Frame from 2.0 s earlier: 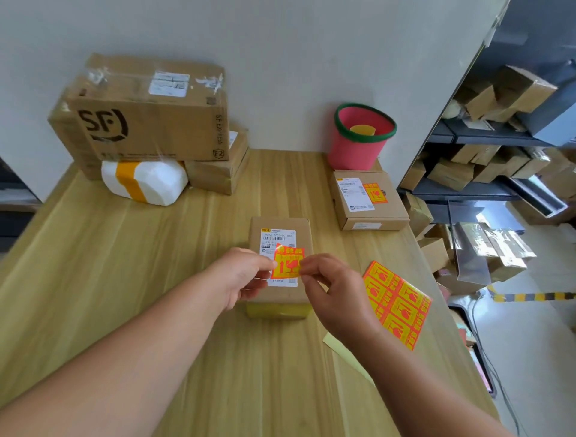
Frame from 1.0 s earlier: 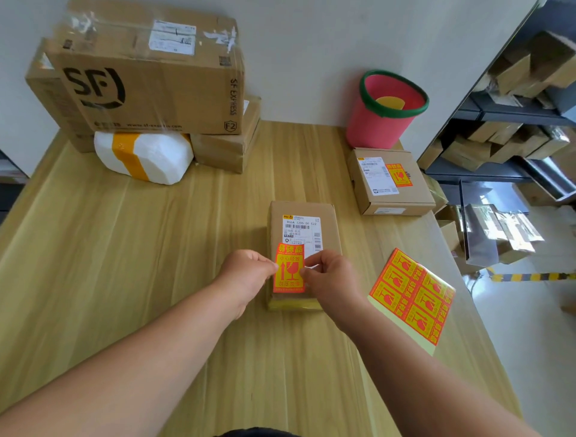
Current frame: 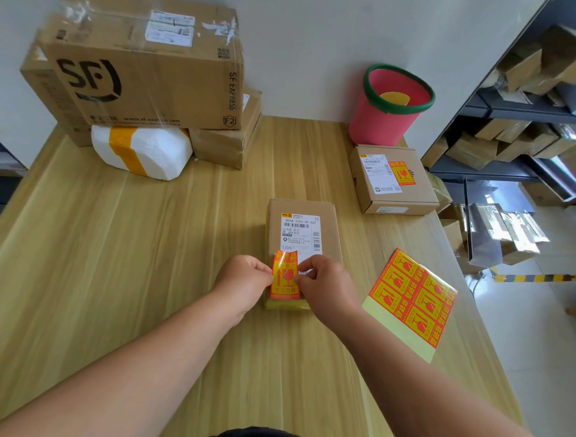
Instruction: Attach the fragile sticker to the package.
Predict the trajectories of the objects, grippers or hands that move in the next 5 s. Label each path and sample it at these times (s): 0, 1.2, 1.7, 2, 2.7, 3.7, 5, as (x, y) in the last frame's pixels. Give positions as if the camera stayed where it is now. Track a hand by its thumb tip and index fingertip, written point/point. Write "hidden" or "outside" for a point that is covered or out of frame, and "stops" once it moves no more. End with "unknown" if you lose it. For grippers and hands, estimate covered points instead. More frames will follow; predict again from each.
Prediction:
small cardboard box with yellowish tape: (302, 251) (302, 251) (303, 250) (314, 190) (330, 129) (329, 134) (329, 134)
large SF Express cardboard box: (147, 66) (147, 66) (147, 66) (147, 66) (147, 66) (147, 66) (256, 236)
red and yellow fragile sticker: (285, 275) (287, 274) (284, 274) (297, 205) (320, 134) stops
left hand: (270, 276)/(273, 278) (279, 295)/(270, 271) (288, 298)/(273, 267) (303, 233)/(291, 209) (318, 146)/(308, 126) (127, 46)/(87, 8) (166, 282)/(155, 271)
right hand: (298, 273)/(296, 268) (293, 292)/(299, 271) (305, 286)/(330, 269) (319, 233)/(343, 203) (342, 153)/(352, 140) (219, 56)/(244, 48) (349, 274)/(349, 260)

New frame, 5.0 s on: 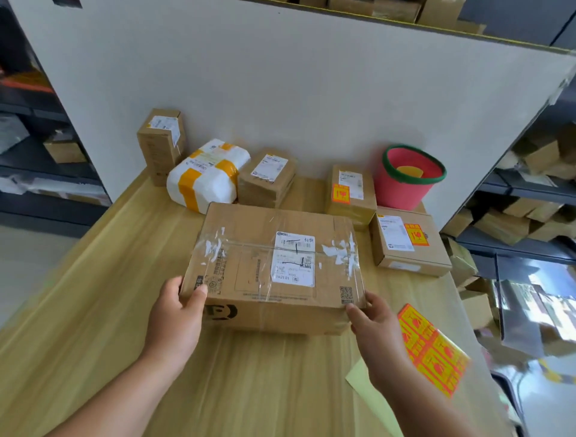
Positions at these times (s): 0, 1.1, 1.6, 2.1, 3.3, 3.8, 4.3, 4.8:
large SF Express cardboard box: (275, 268) (263, 287) stops
yellow sheet of fragile stickers: (414, 369) (414, 369) (412, 373) (419, 358) (412, 349) (442, 373) (473, 341) (432, 365)
red and yellow fragile sticker: hidden hidden hidden hidden (420, 279) (452, 301) (537, 326) (469, 331)
left hand: (200, 285)/(194, 277) (419, 362)/(420, 316) (395, 410)/(393, 366) (410, 394)/(399, 344) (421, 289)/(427, 296) (443, 308)/(452, 312) (414, 329)/(421, 323) (406, 352)/(407, 354)
right hand: (347, 306)/(348, 294) (425, 357)/(433, 341) (445, 364)/(471, 350) (451, 363)/(454, 334) (415, 284)/(419, 283) (461, 304)/(453, 305) (575, 321)/(567, 325) (483, 338)/(485, 340)

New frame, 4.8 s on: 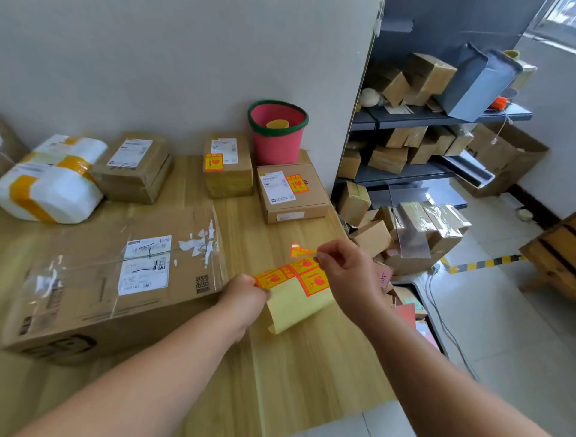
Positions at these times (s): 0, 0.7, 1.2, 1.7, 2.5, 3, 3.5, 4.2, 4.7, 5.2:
large SF Express cardboard box: (117, 279) (117, 279) (117, 279) (117, 279) (117, 279) (117, 279) (117, 279) (117, 279) (117, 279) (145, 277)
yellow sheet of fragile stickers: (295, 293) (292, 307) stops
red and yellow fragile sticker: (304, 251) (196, 248) (187, 232) (196, 243) (194, 244) (196, 246) (196, 248) (190, 242) (191, 246) (199, 247)
left hand: (269, 289)/(267, 291) (180, 254)/(182, 260) (172, 235)/(175, 242) (177, 248)/(181, 232) (179, 242)/(185, 230) (192, 252)/(190, 223) (193, 248)/(195, 223) (182, 273)/(200, 242) (184, 286)/(192, 249) (61, 293)/(44, 306)
right hand: (318, 254)/(314, 255) (231, 244)/(230, 245) (208, 236)/(206, 239) (213, 246)/(211, 249) (208, 239)/(214, 232) (202, 246)/(209, 223) (199, 245)/(199, 226) (202, 269)/(199, 243) (200, 283)/(205, 250) (192, 312)/(210, 247)

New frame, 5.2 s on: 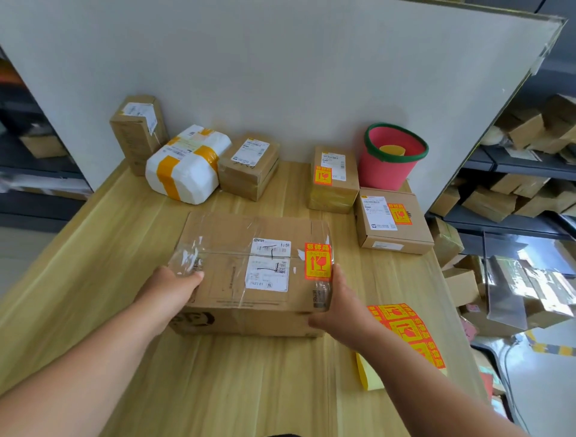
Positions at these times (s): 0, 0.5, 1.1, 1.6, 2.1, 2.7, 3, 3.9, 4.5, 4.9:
large SF Express cardboard box: (254, 273) (294, 226) (297, 232) stops
small cardboard box with handwriting: (249, 165) (249, 165) (249, 165) (252, 159) (244, 112) (264, 154) (289, 252) (288, 363) stops
red and yellow fragile sticker: (318, 261) (350, 217) stops
red and yellow fragile sticker: hidden hidden hidden hidden hidden hidden hidden (368, 336) (368, 336) (388, 328)
left hand: (199, 272)/(181, 278) (244, 220)/(231, 215) (229, 151)/(214, 142) (235, 160)/(230, 159) (225, 131)/(215, 115) (242, 209)/(223, 157) (277, 326)/(235, 253) (267, 418)/(245, 359) (373, 367)/(342, 350) (395, 358)/(399, 351)
right hand: (304, 324)/(325, 264) (337, 266)/(362, 221) (250, 153)/(273, 141) (251, 165)/(258, 172) (250, 138)/(256, 131) (285, 214)/(307, 165) (315, 324)/(334, 262) (307, 424)/(328, 373) (438, 354)/(445, 335) (433, 347)/(431, 324)

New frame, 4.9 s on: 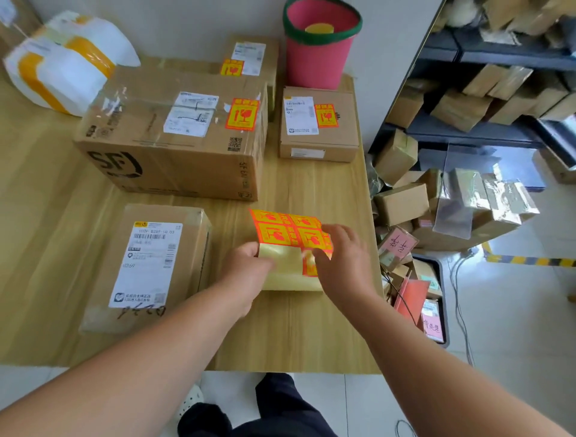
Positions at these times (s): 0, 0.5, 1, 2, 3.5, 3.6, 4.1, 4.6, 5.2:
yellow sheet of fragile stickers: (290, 252) (293, 274) (291, 270) (297, 284) stops
red and yellow fragile sticker: (277, 234) (277, 231) (313, 212) (199, 213) (113, 301) (115, 300) (117, 300) stops
left hand: (275, 261)/(279, 254) (284, 248)/(294, 243) (274, 248)/(291, 239) (180, 217)/(178, 221) (85, 296)/(81, 306) (87, 297)/(83, 306) (91, 299)/(90, 305) (92, 293)/(68, 288) (94, 320)/(111, 285)
right hand: (316, 248)/(321, 226) (283, 235)/(283, 233) (335, 203)/(329, 209) (210, 234)/(203, 232) (124, 302)/(115, 309) (124, 303)/(117, 309) (125, 299)/(114, 306) (126, 295)/(132, 296) (81, 317)/(123, 269)

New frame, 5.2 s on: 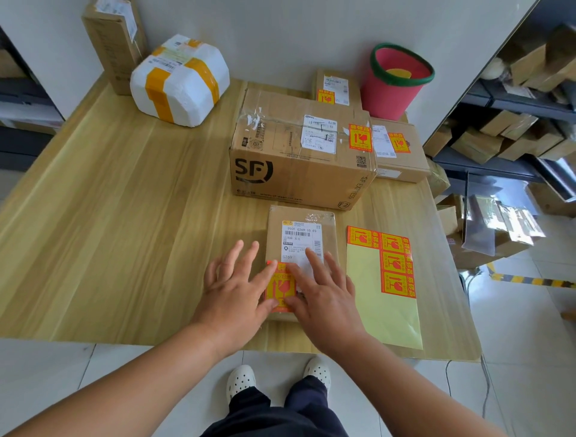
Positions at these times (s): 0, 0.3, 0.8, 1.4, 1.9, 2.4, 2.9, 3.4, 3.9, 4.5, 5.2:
large SF Express cardboard box: (302, 150) (302, 150) (302, 150) (295, 144) (249, 131) (264, 126) (272, 126) (273, 121) (277, 116) stops
white foam box with orange tape: (179, 80) (179, 80) (179, 80) (179, 80) (179, 80) (179, 80) (179, 80) (179, 80) (179, 80) (182, 75) outside
red and yellow fragile sticker: (360, 137) (360, 137) (360, 137) (352, 135) (304, 116) (313, 106) (321, 112) (321, 109) (318, 105) stops
left hand: (272, 301)/(267, 274) (277, 306)/(267, 273) (272, 190)/(246, 141) (248, 138)/(226, 135) (192, 128)/(186, 129) (211, 123)/(200, 121) (216, 126)/(205, 120) (213, 116)/(211, 108) (174, 78)/(153, 62) (150, 67)/(138, 76) outside
right hand: (288, 294)/(288, 259) (291, 300)/(299, 259) (339, 203)/(365, 176) (346, 159)/(352, 161) (300, 140)/(307, 139) (312, 134)/(318, 129) (320, 139)/(326, 135) (315, 132)/(325, 131) (184, 68)/(205, 43) (167, 89)/(202, 76) (135, 33)/(165, 17)

